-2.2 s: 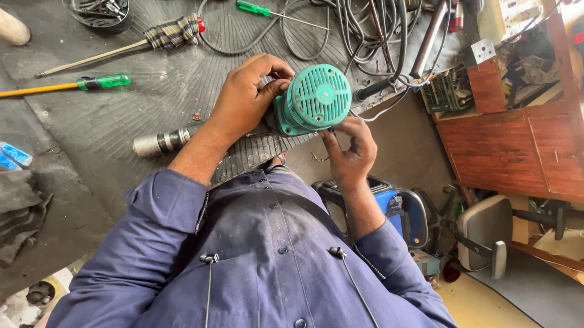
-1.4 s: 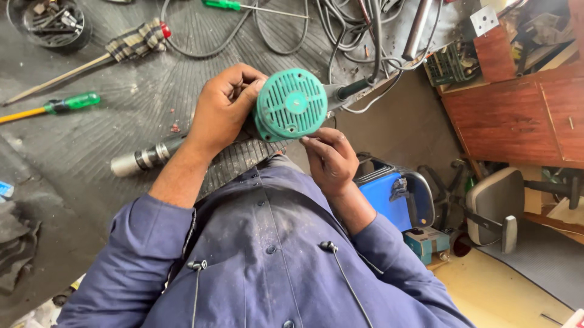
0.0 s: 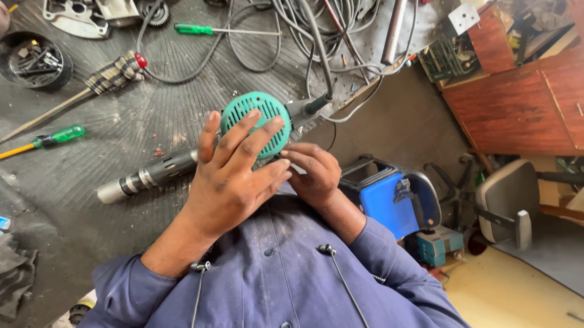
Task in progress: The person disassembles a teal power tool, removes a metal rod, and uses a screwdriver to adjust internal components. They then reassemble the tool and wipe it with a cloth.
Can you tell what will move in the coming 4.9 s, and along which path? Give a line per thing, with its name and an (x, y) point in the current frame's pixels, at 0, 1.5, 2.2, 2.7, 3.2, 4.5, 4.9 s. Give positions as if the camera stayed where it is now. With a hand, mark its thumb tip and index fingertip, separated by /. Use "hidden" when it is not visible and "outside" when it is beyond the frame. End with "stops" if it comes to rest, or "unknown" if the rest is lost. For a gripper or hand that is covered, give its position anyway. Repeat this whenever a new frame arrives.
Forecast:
dark red rebar T-handle wrench: (337, 23) (337, 23) outside outside outside (529, 27) (543, 35)
left hand: (284, 173)/(281, 166) (276, 151)/(260, 159) (280, 152)/(271, 157) (290, 149)/(281, 149) (290, 148)/(278, 153) stops
right hand: (280, 161)/(285, 151) outside outside outside outside outside outside

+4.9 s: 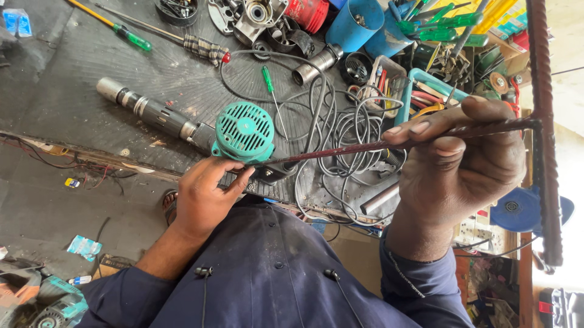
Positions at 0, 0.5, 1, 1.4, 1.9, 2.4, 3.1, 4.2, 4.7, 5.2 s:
dark red rebar T-handle wrench: (420, 140) (338, 98) (369, 141) (364, 186) (337, 154) (345, 133) (293, 308) outside outside outside
small dark bolt: hidden hidden hidden hidden hidden hidden hidden hidden (303, 269) (293, 260)
left hand: (249, 172)/(237, 166) (239, 166)/(230, 136) (241, 179)/(220, 172) (243, 173)/(226, 167) (238, 172)/(233, 166) (234, 201)/(230, 190) (201, 244)/(206, 238) (281, 280)/(282, 271) (297, 269)/(296, 266) (293, 268)/(292, 259)
right hand: (447, 141)/(460, 107) (318, 127)/(346, 94) (368, 123)/(402, 106) (341, 170)/(395, 146) (352, 132)/(377, 123) (349, 111)/(385, 102) (296, 299)/(291, 307) outside (299, 324)/outside outside

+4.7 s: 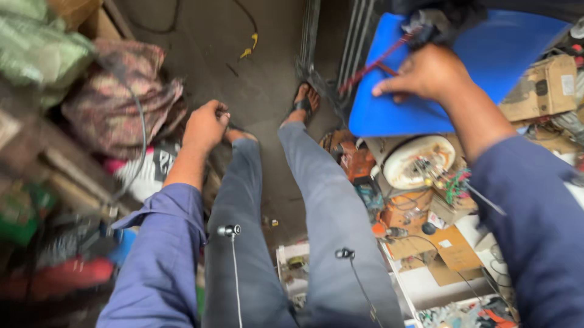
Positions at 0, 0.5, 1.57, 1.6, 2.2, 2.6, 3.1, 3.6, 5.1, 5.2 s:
dark red rebar T-handle wrench: (383, 64) (434, 89) (362, 94) (358, 104) outside outside hidden hidden outside outside
small dark bolt: (233, 70) (232, 47) (289, 280) (287, 297) outside outside outside outside outside outside
left hand: (238, 104)/(234, 96) (247, 27)/(232, 38) (292, 271)/(293, 259) (291, 286)/(294, 274) outside outside outside outside outside outside
right hand: (355, 94)/(386, 94) (412, 115)/(419, 112) (357, 132)/(377, 115) (352, 142)/(369, 123) outside outside unknown

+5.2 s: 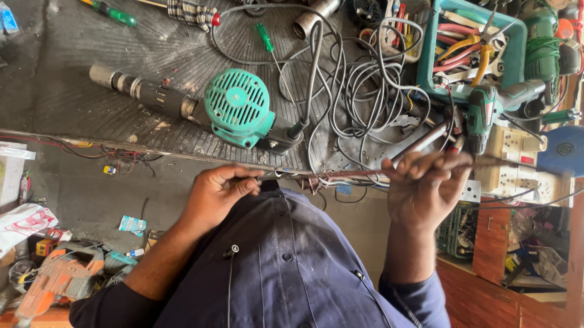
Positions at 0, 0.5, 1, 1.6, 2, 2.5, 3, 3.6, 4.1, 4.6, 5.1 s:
dark red rebar T-handle wrench: (392, 170) (240, 61) (222, 73) (273, 31) (316, 55) (314, 90) (321, 117) (343, 112) (285, 90) (331, 125) (328, 103)
left hand: (255, 181)/(260, 173) (252, 149)/(245, 144) (250, 149)/(239, 146) (273, 131)/(267, 105) (260, 141)/(280, 121) (260, 144)/(268, 139) (257, 150)/(265, 132) (260, 143)/(287, 137) (263, 142)/(287, 133) (247, 165)/(261, 137) (250, 162)/(270, 136)
right hand: (445, 172)/(442, 160) (238, 117)/(256, 79) (239, 149)/(229, 102) (227, 128)/(243, 62) (259, 114)/(280, 85) (244, 100)/(247, 62) (234, 108)/(288, 111) (306, 123)/(330, 89) (259, 116)/(315, 62) (226, 119)/(306, 99) (262, 98)/(309, 89)

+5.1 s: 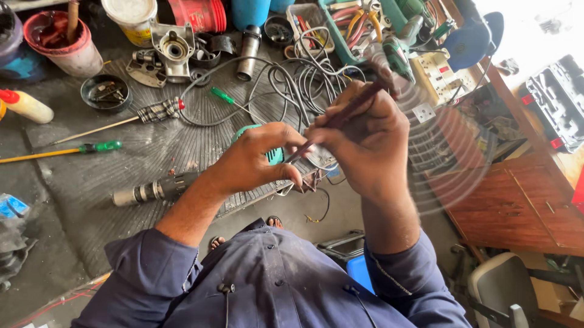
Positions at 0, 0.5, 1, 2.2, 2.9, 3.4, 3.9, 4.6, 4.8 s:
dark red rebar T-handle wrench: (349, 109) (345, 105) (338, 100) (335, 104) (351, 109) (336, 111) (332, 108) (339, 116) (345, 118)
left hand: (303, 176)/(303, 153) (302, 171)/(305, 148) (298, 153)/(308, 144) (299, 157)/(307, 147) (302, 163)/(309, 141) (299, 166)/(306, 152) (302, 168)/(301, 151) (300, 168)/(301, 152) (299, 170)/(302, 160)
right hand: (310, 128)/(333, 109) (322, 118)/(323, 106) (320, 132)/(317, 106) (312, 127)/(309, 108) (316, 132)/(321, 120) (314, 138)/(309, 112) (308, 140)/(320, 107) (307, 150)/(301, 123) (316, 143)/(313, 130)

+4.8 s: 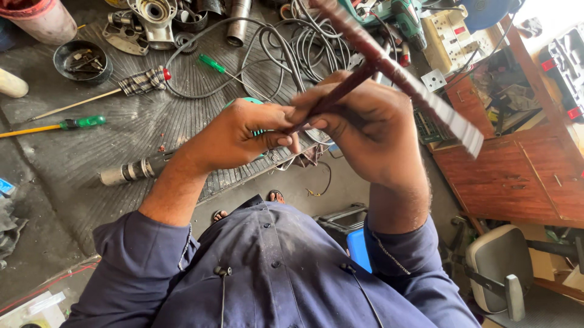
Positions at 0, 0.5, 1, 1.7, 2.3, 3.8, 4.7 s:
dark red rebar T-handle wrench: (342, 88) (320, 72) (357, 76) (337, 100) (341, 97) (344, 89) (346, 92)
left hand: (293, 148)/(296, 137) (291, 141)/(300, 128) (296, 158)/(288, 128) (299, 152)/(289, 131) (295, 147)/(290, 134) (293, 148)/(301, 129) (297, 155)/(296, 136)
right hand: (307, 119)/(304, 104) (309, 109)/(322, 89) (282, 129)/(320, 95) (287, 139)/(295, 107) (284, 141)/(288, 98) (306, 112)/(318, 99) (300, 118)/(325, 100)

